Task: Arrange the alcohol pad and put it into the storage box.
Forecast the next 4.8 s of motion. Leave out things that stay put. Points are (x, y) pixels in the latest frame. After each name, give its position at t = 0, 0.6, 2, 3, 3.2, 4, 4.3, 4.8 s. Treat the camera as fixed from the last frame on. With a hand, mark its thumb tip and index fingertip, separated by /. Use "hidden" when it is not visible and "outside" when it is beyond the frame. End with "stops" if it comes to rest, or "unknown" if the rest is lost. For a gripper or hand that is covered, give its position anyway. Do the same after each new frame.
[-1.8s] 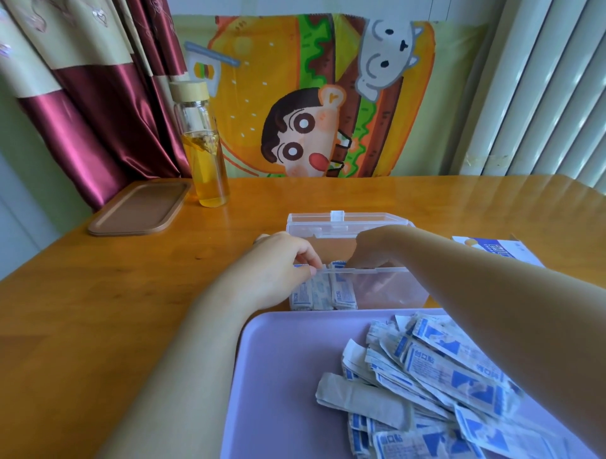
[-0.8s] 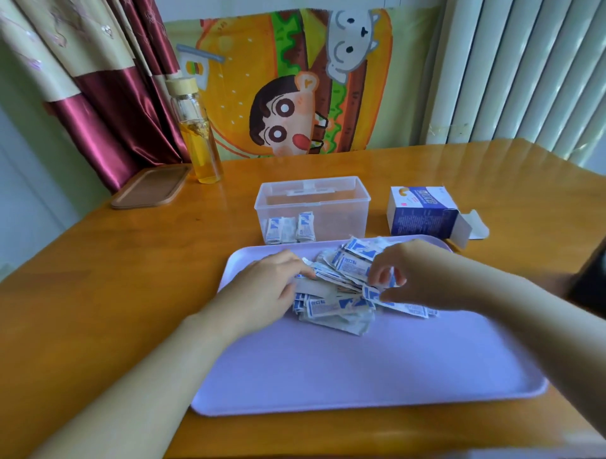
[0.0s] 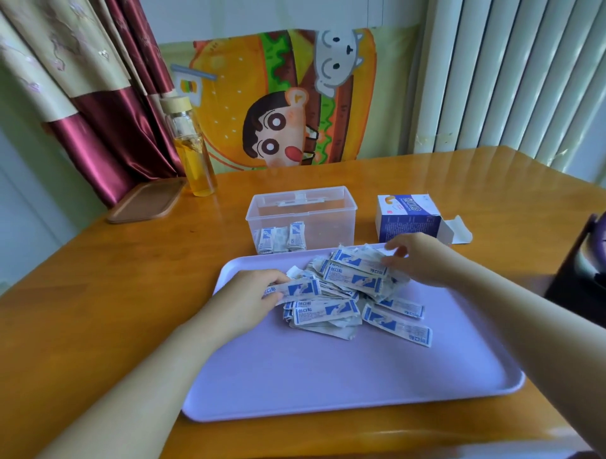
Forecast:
single alcohol pad packet: (292, 290) (267, 327) (267, 327) (267, 327) (267, 327) (267, 327) (267, 327) hidden
gathered bunch of alcohol pad packets: (363, 260) (374, 253) (344, 244) (326, 254) (328, 251) (345, 262) (349, 242) (301, 272)
white-backed alcohol pad packet: hidden hidden hidden hidden (330, 261) (340, 343) stops
left hand: (281, 288)/(293, 282) (289, 292)/(289, 271) (319, 248)/(327, 249) (323, 244)/(333, 238) (319, 246)/(333, 239) (293, 264)/(291, 252) (305, 246)/(300, 231) (309, 247)/(328, 237)
right hand: (379, 258)/(383, 247) (392, 261)/(400, 254) (358, 248)/(363, 250) (348, 258)/(359, 268) (353, 254)/(359, 266) (349, 264)/(340, 264) (355, 245)/(347, 249) (329, 262)/(345, 292)

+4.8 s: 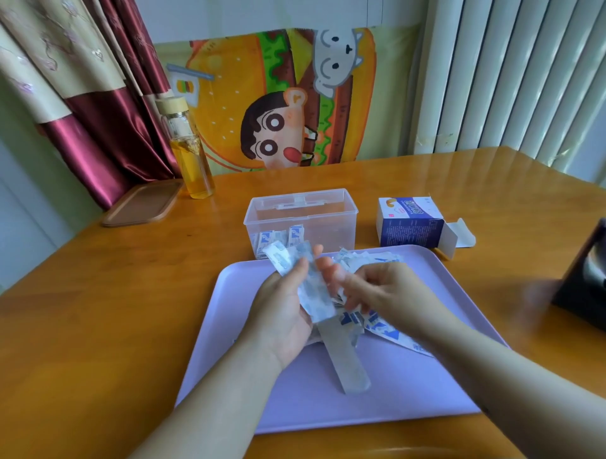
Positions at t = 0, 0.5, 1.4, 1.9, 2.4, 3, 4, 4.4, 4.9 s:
gathered bunch of alcohol pad packets: (301, 281) (279, 288) (290, 289) (287, 289) (297, 286) (301, 289) (286, 295) (273, 294) (300, 291)
small bunch of white alcohol pad packets: hidden (368, 283) (395, 257) (376, 286) (370, 268) (347, 279) hidden hidden hidden
left hand: (310, 255)/(329, 244) (303, 261)/(303, 256) (311, 268)/(319, 258) (308, 266)/(315, 257) (321, 253)/(328, 254) (312, 252)/(339, 250) (302, 265)/(312, 257) (285, 262)/(294, 254) (323, 251)/(339, 251)
right hand: (330, 271)/(347, 302) (364, 281)/(373, 285) (388, 260)/(400, 273) (366, 293)/(393, 291) (360, 279)/(360, 282) (338, 281)/(328, 276) (346, 266)/(336, 260) (347, 312)/(347, 283) (328, 281)/(344, 277)

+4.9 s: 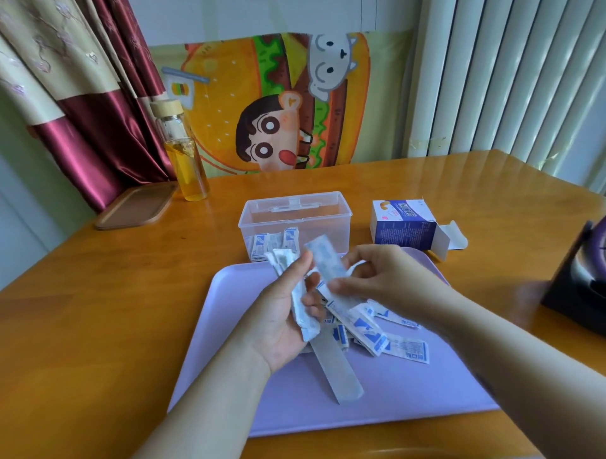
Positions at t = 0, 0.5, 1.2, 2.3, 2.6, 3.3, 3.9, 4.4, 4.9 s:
gathered bunch of alcohol pad packets: (294, 293) (257, 299) (262, 304) (269, 302) (272, 302) (288, 302) (306, 304) (317, 290) (322, 296)
left hand: (317, 253)/(334, 253) (275, 272)/(277, 260) (264, 273)/(270, 279) (277, 276)/(272, 254) (282, 276)/(280, 261) (282, 255)/(307, 262) (331, 284)/(339, 274) (339, 293)/(346, 295) (340, 286)/(352, 288)
right hand: (322, 283)/(339, 279) (320, 362)/(333, 339) (291, 341)/(299, 296) (326, 288)/(333, 287) (327, 305)/(335, 299) (307, 319)/(304, 321) (300, 357)/(293, 236) (310, 345)/(291, 273) (333, 260)/(306, 246)

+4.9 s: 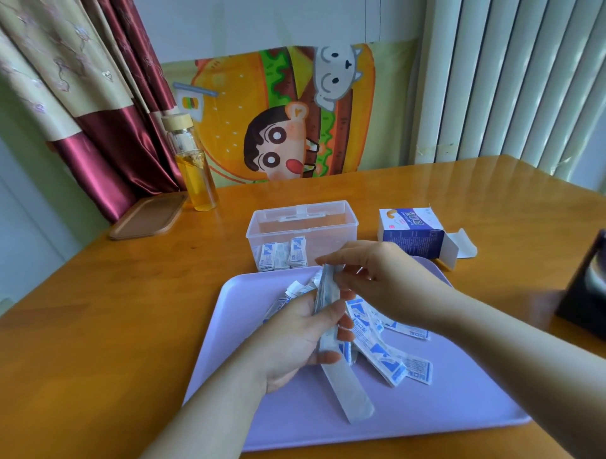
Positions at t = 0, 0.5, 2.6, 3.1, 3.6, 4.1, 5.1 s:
gathered bunch of alcohol pad packets: (328, 308) (302, 240) (282, 250) stops
left hand: (346, 297)/(358, 299) (309, 252)/(326, 251) (273, 252)/(271, 247) (269, 235)/(272, 246) (284, 216)/(306, 220) (306, 298)/(331, 300) (307, 317)/(319, 311)
right hand: (339, 271)/(312, 257) (313, 216)/(297, 208) (279, 237)/(285, 230) (302, 236)/(306, 240) (345, 256)/(351, 252) (393, 296)/(397, 285) (394, 296)/(396, 271)

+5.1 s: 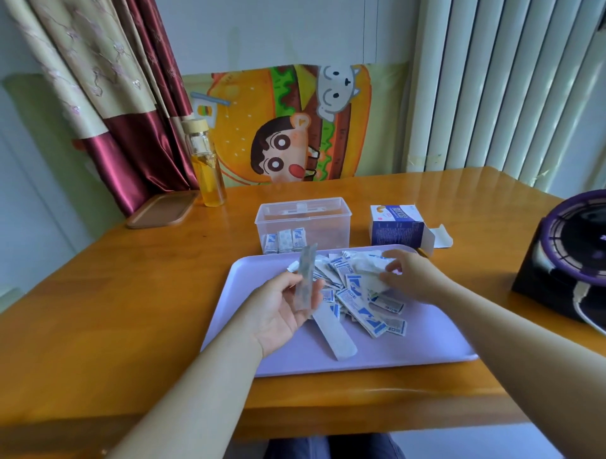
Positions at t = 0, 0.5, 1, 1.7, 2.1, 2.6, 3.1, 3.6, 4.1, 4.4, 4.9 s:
white-backed alcohol pad packet: (333, 331) (333, 331) (333, 331) (338, 305) hidden hidden hidden hidden hidden hidden hidden
thin stack of alcohol pad packets: (305, 277) (314, 263) (333, 243) (250, 270) (266, 282) (252, 282) (264, 278) (255, 280) (260, 285) (244, 273) (273, 305)
small bunch of blue-printed alcohol pad packets: hidden hidden hidden hidden hidden hidden hidden hidden (320, 264) (288, 305) (274, 358)
left hand: (306, 275)/(316, 271) (317, 255)/(321, 250) (332, 228)/(349, 228) (254, 246)/(265, 239) (284, 302)/(277, 285) (279, 298)/(264, 286) (272, 300)/(253, 295) (280, 297)/(266, 303) (276, 311)/(265, 302) (260, 292)/(245, 283) (286, 342)/(287, 304)
right hand: (379, 271)/(381, 253) (354, 241)/(365, 242) (342, 243)/(332, 246) (329, 315)/(326, 287) (369, 261)/(375, 258) (308, 276)/(312, 271) (314, 306)/(304, 287) (311, 300)/(312, 287) (323, 271)/(325, 268) (293, 307)/(297, 305) (303, 337)/(313, 313)

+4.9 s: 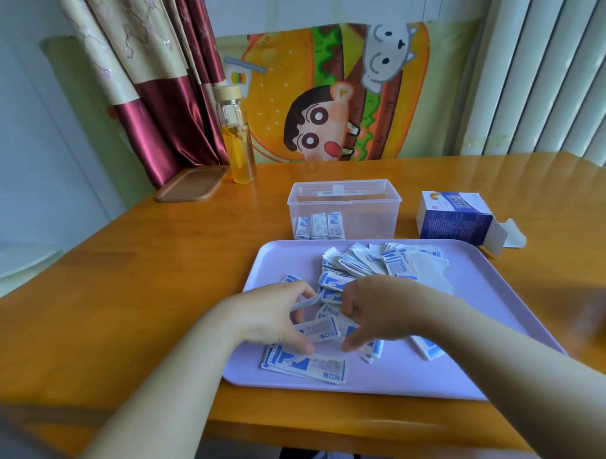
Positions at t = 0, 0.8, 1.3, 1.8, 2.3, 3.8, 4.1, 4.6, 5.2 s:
thin stack of alcohol pad packets: (305, 302) (277, 283) (275, 270) (246, 244) (323, 252) (350, 253) (357, 243) (291, 241) (259, 268)
small bunch of blue-printed alcohol pad packets: (305, 364) (305, 364) (308, 367) (288, 276) (283, 286) stops
fanned bunch of alcohol pad packets: (427, 346) (427, 346) (423, 339) (419, 333) (416, 326) (426, 267) (399, 270) (344, 267) (315, 261)
left hand: (318, 347)/(321, 302) (289, 319)/(291, 307) (283, 296)/(274, 282) (256, 250)/(248, 254) (332, 264)/(328, 273) (371, 265)/(373, 269) (386, 252)/(389, 252) (330, 247)/(324, 239) (275, 282)/(257, 270)
right hand: (338, 344)/(351, 315) (316, 350)/(344, 342) (296, 374)/(295, 343) (275, 269)/(293, 244) (395, 317)/(411, 302) (415, 269)/(416, 271) (402, 280)/(384, 272) (345, 266)/(341, 261) (305, 252)/(310, 251)

